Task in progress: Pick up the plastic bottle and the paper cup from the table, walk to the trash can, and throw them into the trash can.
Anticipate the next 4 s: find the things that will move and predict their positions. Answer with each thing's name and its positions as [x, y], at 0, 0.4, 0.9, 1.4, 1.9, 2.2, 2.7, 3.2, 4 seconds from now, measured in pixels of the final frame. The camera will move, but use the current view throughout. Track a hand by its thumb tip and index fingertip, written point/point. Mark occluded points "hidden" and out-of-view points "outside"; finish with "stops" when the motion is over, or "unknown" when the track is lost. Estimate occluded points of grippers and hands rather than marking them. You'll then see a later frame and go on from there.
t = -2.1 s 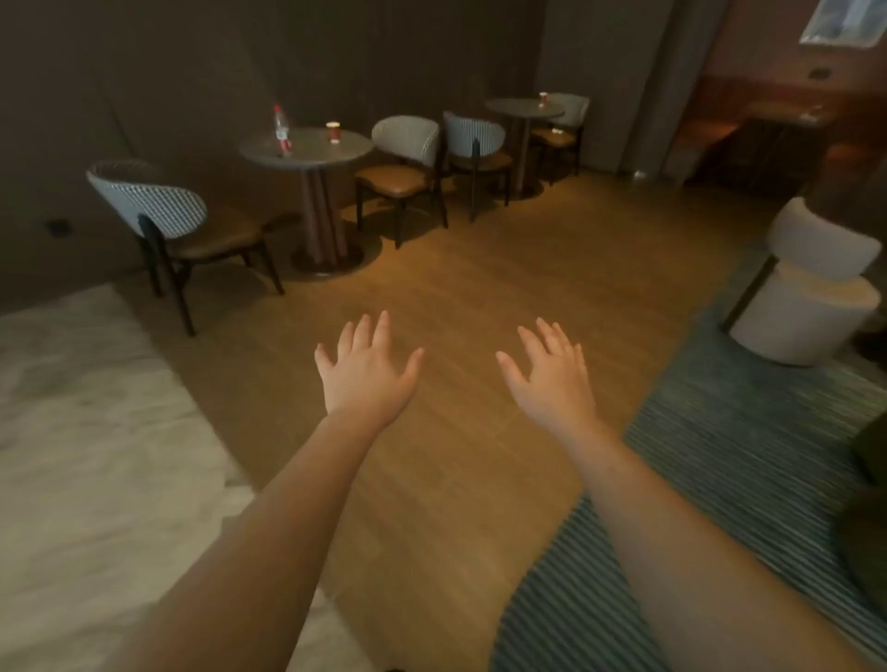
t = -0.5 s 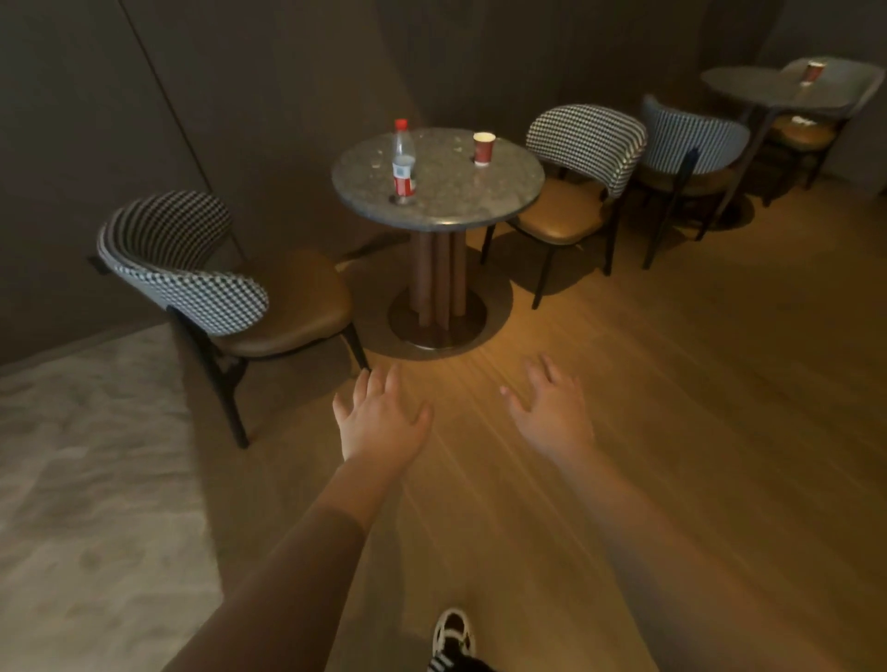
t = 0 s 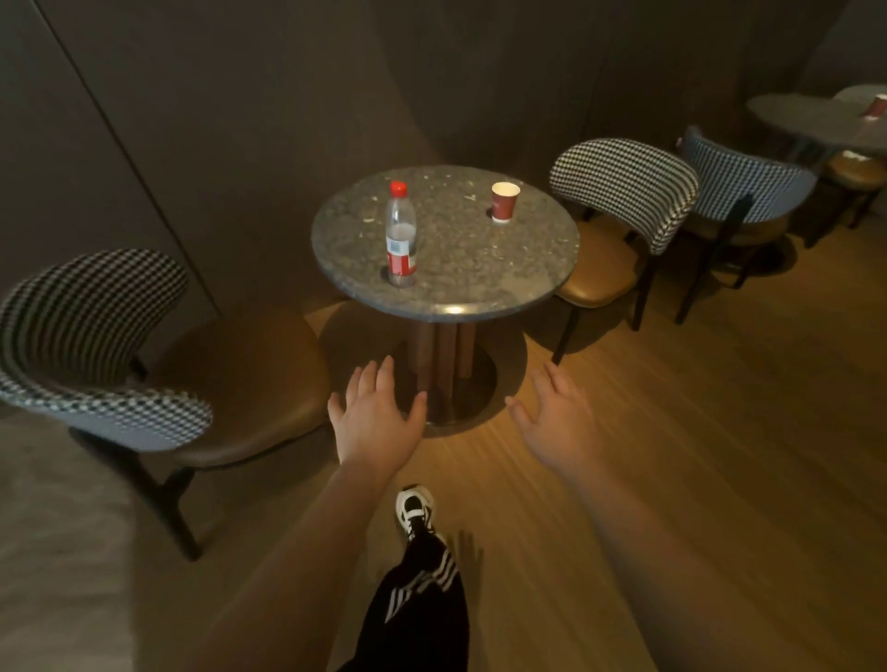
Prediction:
clear plastic bottle with red cap: [401, 236] [401, 236] [426, 207] [448, 194] [468, 190] [513, 201] [667, 279] outside hidden
red paper cup: [504, 201] [504, 201] [504, 201] [501, 198] [518, 203] [574, 219] [730, 356] outside hidden
left hand: [419, 390]/[387, 353] [424, 237]/[376, 216] [445, 207]/[422, 188] [468, 190]/[442, 179] [486, 185]/[463, 176] [530, 202]/[508, 185] [675, 290]/[672, 258] outside unknown
right hand: [509, 394]/[531, 362] [483, 238]/[498, 226] [489, 220]/[496, 208] [493, 200]/[505, 179] [510, 203]/[521, 184] [562, 215]/[582, 199] [709, 339]/[760, 338] outside unknown

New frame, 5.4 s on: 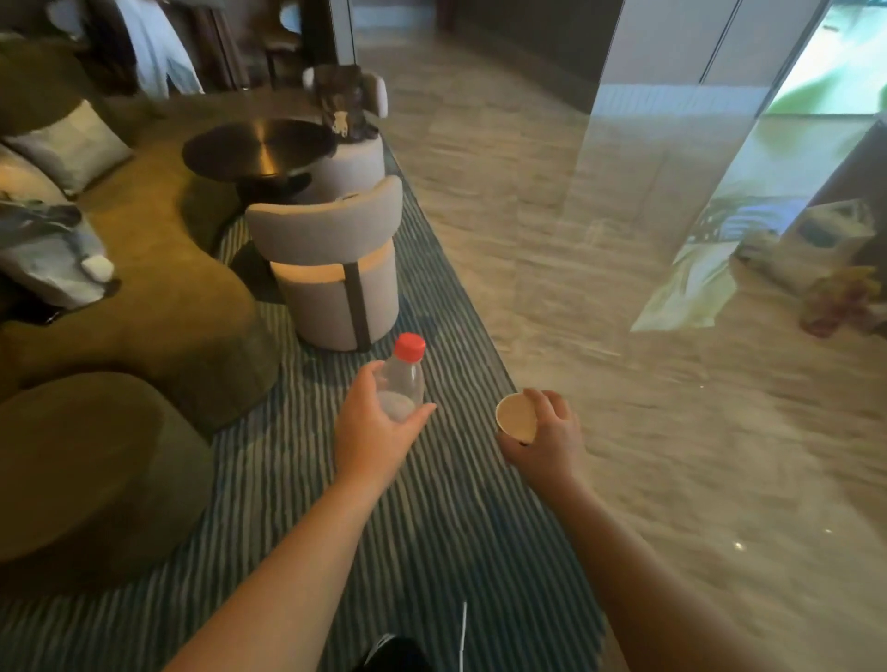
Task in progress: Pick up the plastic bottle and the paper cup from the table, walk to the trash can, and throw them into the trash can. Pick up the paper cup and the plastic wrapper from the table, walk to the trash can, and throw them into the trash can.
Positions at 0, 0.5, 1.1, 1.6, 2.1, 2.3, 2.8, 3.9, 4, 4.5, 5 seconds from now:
clear plastic bottle with red cap: [401, 384] [418, 194] [442, 123] [410, 114] [359, 137] [354, 152] [354, 152] hidden hidden hidden hidden
red paper cup: [517, 418] [484, 208] [484, 126] [443, 113] [380, 123] [362, 144] [357, 148] hidden hidden hidden hidden
left hand: [435, 402]/[390, 365] [438, 197]/[413, 183] [455, 117]/[437, 111] [419, 110]/[403, 107] [366, 133]/[351, 131] [361, 149]/[345, 146] [357, 147]/[344, 154] [444, 138]/[457, 151] [448, 151]/[461, 163] [414, 201]/[427, 221] [220, 335]/[218, 387]
right hand: [498, 434]/[524, 393] [473, 214]/[486, 196] [477, 131]/[481, 121] [441, 120]/[438, 110] [382, 128]/[374, 122] [364, 148]/[355, 143] [359, 145]/[347, 143] [412, 144]/[402, 154] [413, 157]/[403, 167] [373, 201]/[355, 214] [181, 325]/[153, 344]

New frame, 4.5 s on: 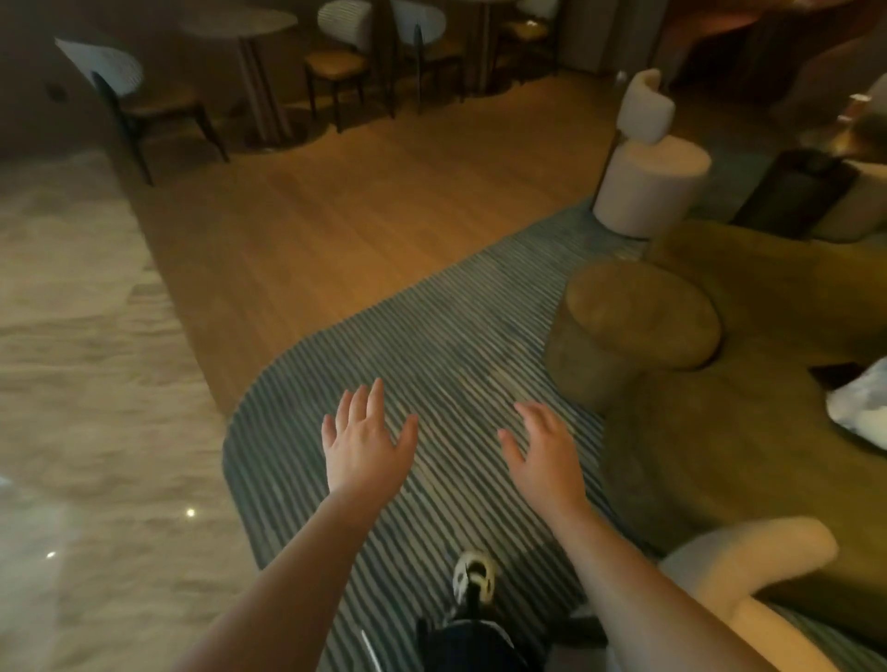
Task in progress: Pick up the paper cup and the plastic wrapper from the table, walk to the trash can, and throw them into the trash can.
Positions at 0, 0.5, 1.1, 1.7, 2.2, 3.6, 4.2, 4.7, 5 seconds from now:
red paper cup: [854, 108] [854, 108] [854, 108] [854, 108] [854, 108] [854, 108] [850, 81] [830, 69] [841, 68]
left hand: [412, 410]/[374, 375] [478, 203]/[452, 192] [538, 115]/[525, 109] [644, 81]/[639, 75] [738, 60]/[734, 55] [865, 103]/[868, 87] [859, 79]/[862, 69] [832, 67]/[840, 61] [842, 66]/[851, 59]
right hand: [503, 428]/[516, 403] [525, 217]/[533, 213] [574, 140]/[582, 141] [665, 108]/[675, 110] [763, 82]/[774, 85] [879, 101]/[885, 105] [873, 89]/[880, 94] [855, 71]/[864, 75] [857, 75]/[867, 80]

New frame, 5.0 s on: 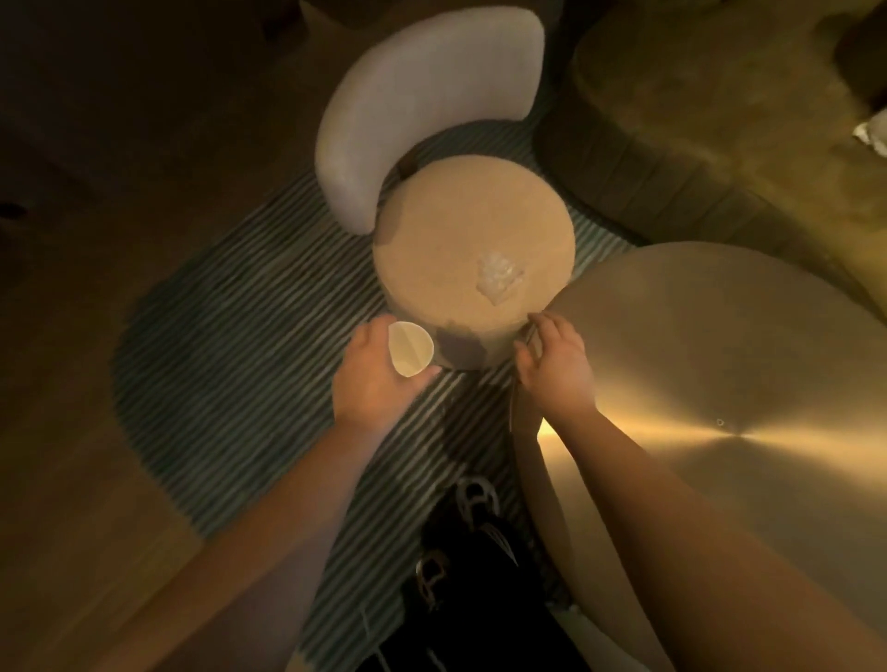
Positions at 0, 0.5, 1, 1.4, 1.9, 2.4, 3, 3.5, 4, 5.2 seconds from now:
red paper cup: [409, 349] [428, 255] [425, 256] [446, 210] [518, 293] outside outside outside hidden hidden
crumpled clear plastic wrapper: [499, 276] [499, 276] [485, 266] [516, 227] [525, 395] outside outside hidden hidden hidden
left hand: [443, 370]/[399, 324] [444, 261]/[427, 221] [438, 259]/[435, 224] [453, 213]/[458, 167] [495, 304]/[543, 250] outside outside unknown
right hand: [517, 343]/[531, 314] [493, 269]/[512, 256] [480, 272]/[501, 258] [514, 228]/[530, 223] [506, 392]/[532, 401] outside outside unknown

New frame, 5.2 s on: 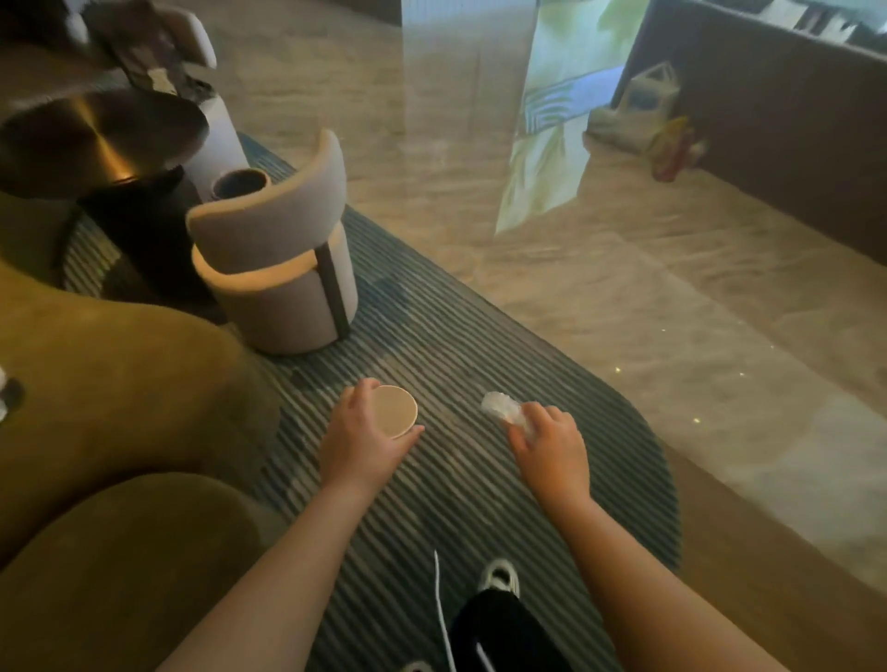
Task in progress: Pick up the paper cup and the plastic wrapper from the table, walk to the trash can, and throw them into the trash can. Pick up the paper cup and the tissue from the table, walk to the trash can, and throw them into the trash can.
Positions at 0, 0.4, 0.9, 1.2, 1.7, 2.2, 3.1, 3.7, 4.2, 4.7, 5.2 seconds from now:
red paper cup: [392, 412] [401, 249] [375, 170] [348, 134] [286, 125] [256, 127] [253, 205] [253, 205] hidden hidden hidden
crumpled clear plastic wrapper: [503, 409] [481, 208] [441, 122] [385, 79] [304, 43] [241, 52] [233, 155] [233, 60] hidden hidden hidden
left hand: [423, 424]/[381, 383] [433, 215]/[401, 199] [400, 126]/[373, 117] [366, 86]/[342, 82] [297, 68]/[275, 69] [254, 65]/[238, 69] [239, 152]/[228, 165] [247, 59]/[242, 70] [339, 44]/[353, 54] [430, 105]/[451, 118] [475, 198]/[503, 218]
right hand: [511, 423]/[518, 415] [486, 209]/[489, 212] [444, 121]/[444, 121] [386, 77]/[386, 77] [305, 38]/[308, 46] [244, 48]/[245, 54] [238, 152]/[225, 156] [238, 58]/[223, 64] [306, 44]/[295, 55] [377, 112]/[368, 128] [414, 207]/[402, 225]

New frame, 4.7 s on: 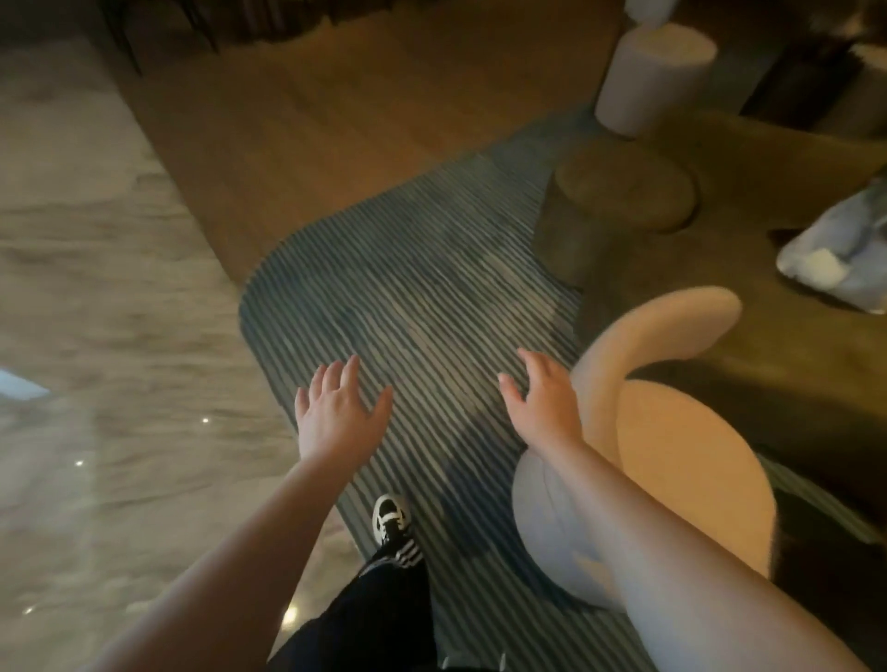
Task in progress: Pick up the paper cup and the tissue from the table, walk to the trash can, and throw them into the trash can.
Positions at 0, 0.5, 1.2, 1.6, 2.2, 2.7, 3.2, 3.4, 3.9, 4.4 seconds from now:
left hand: [386, 384]/[351, 350] [390, 163]/[367, 152] [434, 5]/[417, 6] outside outside outside outside outside outside outside
right hand: [502, 371]/[518, 348] [460, 173]/[475, 166] [481, 8]/[489, 10] outside outside outside outside outside outside outside

